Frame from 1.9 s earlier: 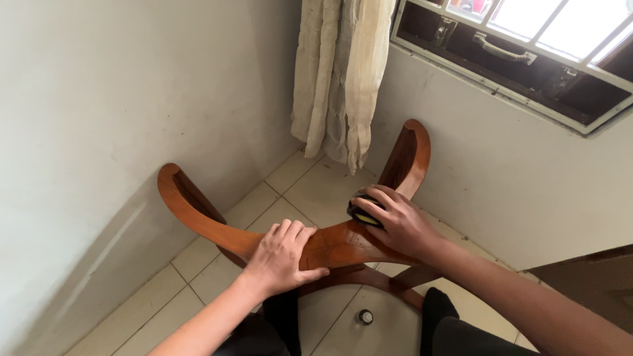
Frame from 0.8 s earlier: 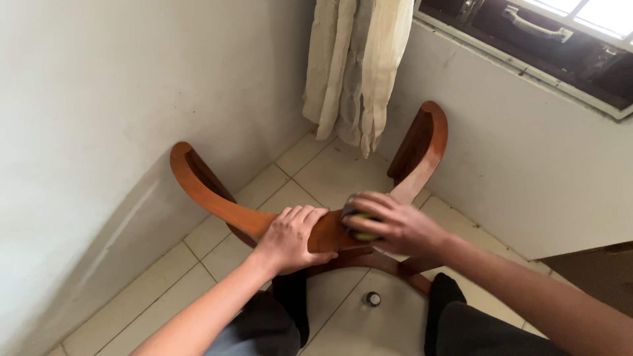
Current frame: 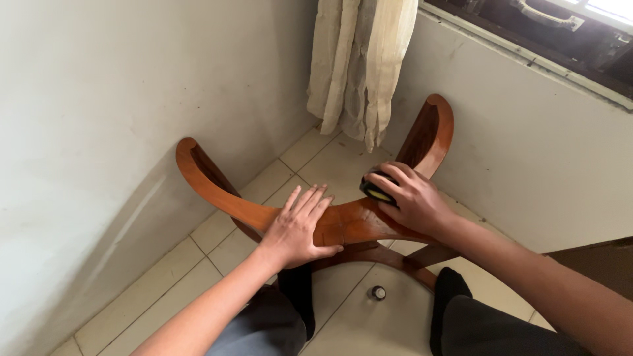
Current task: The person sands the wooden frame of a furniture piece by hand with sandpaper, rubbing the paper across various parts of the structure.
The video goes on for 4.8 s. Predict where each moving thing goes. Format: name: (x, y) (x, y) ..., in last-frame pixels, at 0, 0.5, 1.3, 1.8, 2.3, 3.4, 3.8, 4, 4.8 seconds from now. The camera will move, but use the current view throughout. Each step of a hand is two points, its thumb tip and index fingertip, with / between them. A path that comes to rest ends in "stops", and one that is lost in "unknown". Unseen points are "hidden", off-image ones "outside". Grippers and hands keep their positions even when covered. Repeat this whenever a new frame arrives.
black and yellow sanding block: (380, 188) (369, 207) (365, 199) (387, 221) (347, 226) (458, 145) (436, 130) (440, 104) (449, 102)
left hand: (341, 250)/(326, 194) (342, 250)/(327, 202) (340, 251)/(326, 203) (337, 250)/(324, 199) (335, 253)/(321, 195) (410, 182)/(406, 169) (421, 159)/(415, 162) (425, 160)/(417, 157) (432, 167)/(436, 150)
right hand: (378, 204)/(369, 177) (367, 227)/(353, 199) (364, 219)/(351, 188) (390, 247)/(372, 216) (348, 243)/(334, 218) (453, 160)/(453, 133) (432, 146)/(430, 121) (433, 118)/(439, 91) (445, 119)/(449, 89)

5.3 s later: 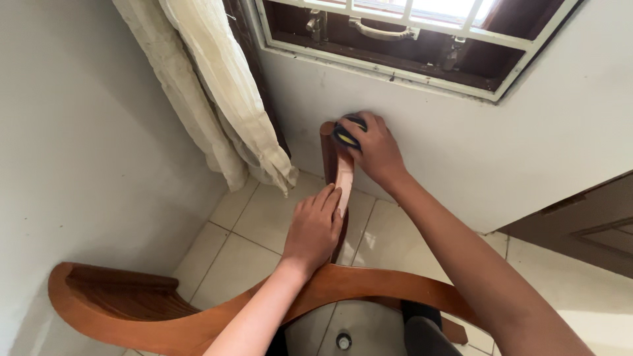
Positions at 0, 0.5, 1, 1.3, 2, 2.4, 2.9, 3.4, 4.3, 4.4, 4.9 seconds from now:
black and yellow sanding block: (349, 133) (334, 138) (327, 139) (332, 133) (320, 136) (335, 133) (328, 142) (320, 148) (326, 137) (325, 133) (321, 139)
left hand: (338, 212)/(338, 189) (339, 215)/(339, 192) (340, 182)/(332, 175) (338, 182)/(333, 180) (339, 182)/(334, 185) stops
right hand: (345, 147)/(341, 121) (339, 156)/(325, 129) (332, 157)/(321, 127) (334, 149)/(326, 121) (324, 152)/(312, 125) (337, 149)/(329, 120) (332, 157)/(319, 131) (326, 164)/(310, 140) (334, 152)/(321, 125) (331, 147)/(319, 119) (330, 155)/(315, 127)

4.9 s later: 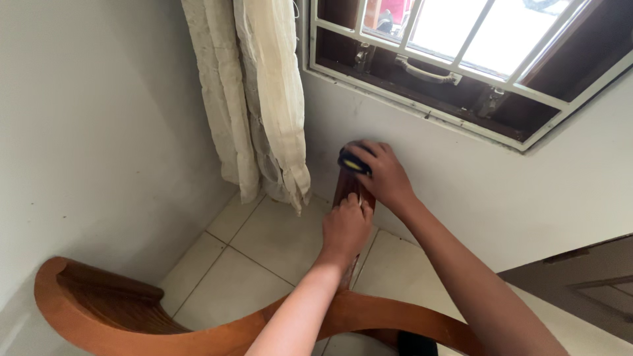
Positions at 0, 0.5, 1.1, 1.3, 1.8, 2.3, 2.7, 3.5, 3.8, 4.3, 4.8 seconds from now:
black and yellow sanding block: (354, 160) (360, 161) (364, 158) (349, 153) (361, 155) (368, 166) (354, 152) (346, 163) (359, 158) (356, 163) (354, 166)
right hand: (359, 176)/(351, 148) (364, 176)/(357, 148) (365, 173)/(362, 145) (353, 163)/(347, 140) (364, 169)/(358, 140) (370, 178)/(361, 154) (359, 167)/(354, 140) (355, 176)/(338, 155) (369, 169)/(354, 146) (368, 173)/(350, 152) (366, 179)/(346, 161)

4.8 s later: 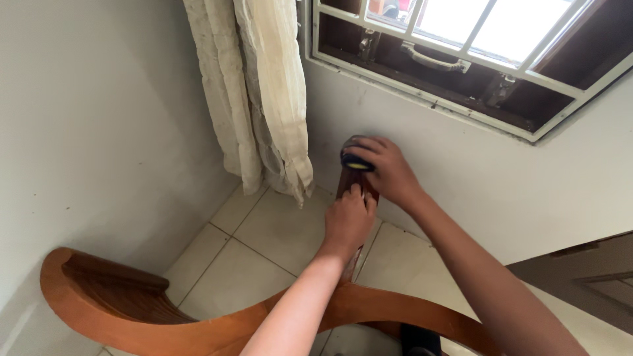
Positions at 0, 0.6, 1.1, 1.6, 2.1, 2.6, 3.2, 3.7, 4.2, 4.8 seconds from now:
right hand: (369, 170)/(349, 151) (366, 171)/(350, 150) (361, 163)/(340, 146) (358, 160)/(344, 138) (369, 160)/(360, 132) (374, 170)/(359, 143) (370, 170)/(349, 151) (367, 168)/(345, 148) (365, 164)/(346, 144) (360, 157)/(342, 139)

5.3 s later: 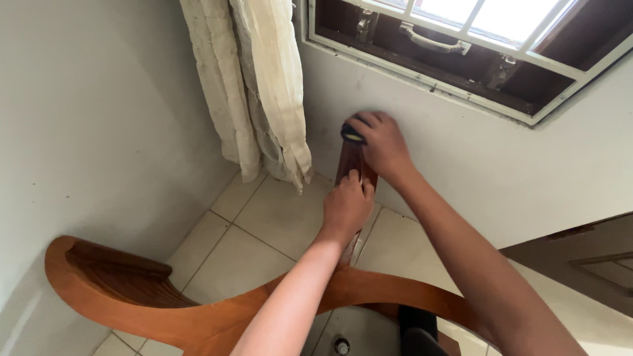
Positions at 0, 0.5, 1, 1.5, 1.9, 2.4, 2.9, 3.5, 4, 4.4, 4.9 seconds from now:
black and yellow sanding block: (354, 132) (362, 132) (357, 142) (356, 149) (342, 137) (350, 137) (343, 147) (347, 144) (361, 133) (337, 133) (363, 145)
right hand: (368, 141)/(349, 120) (375, 141)/(355, 122) (372, 152)/(348, 132) (371, 162)/(346, 143) (354, 144)/(336, 127) (359, 149)/(344, 124) (357, 160)/(336, 139) (361, 157)/(339, 137) (371, 148)/(359, 121) (349, 141)/(334, 121) (374, 159)/(354, 132)

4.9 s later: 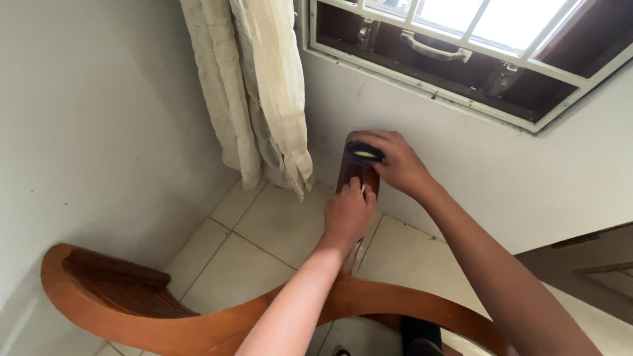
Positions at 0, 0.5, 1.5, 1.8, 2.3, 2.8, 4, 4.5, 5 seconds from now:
black and yellow sanding block: (365, 151) (349, 136) (343, 141) (364, 153) (346, 134) (363, 141) (352, 155) (346, 136) (366, 146)
right hand: (376, 165)/(356, 138) (362, 143)/(350, 122) (357, 149)/(338, 130) (374, 164)/(355, 140) (360, 142)/(346, 121) (375, 152)/(360, 127) (367, 167)/(342, 149) (358, 143)/(347, 121) (378, 157)/(363, 134)

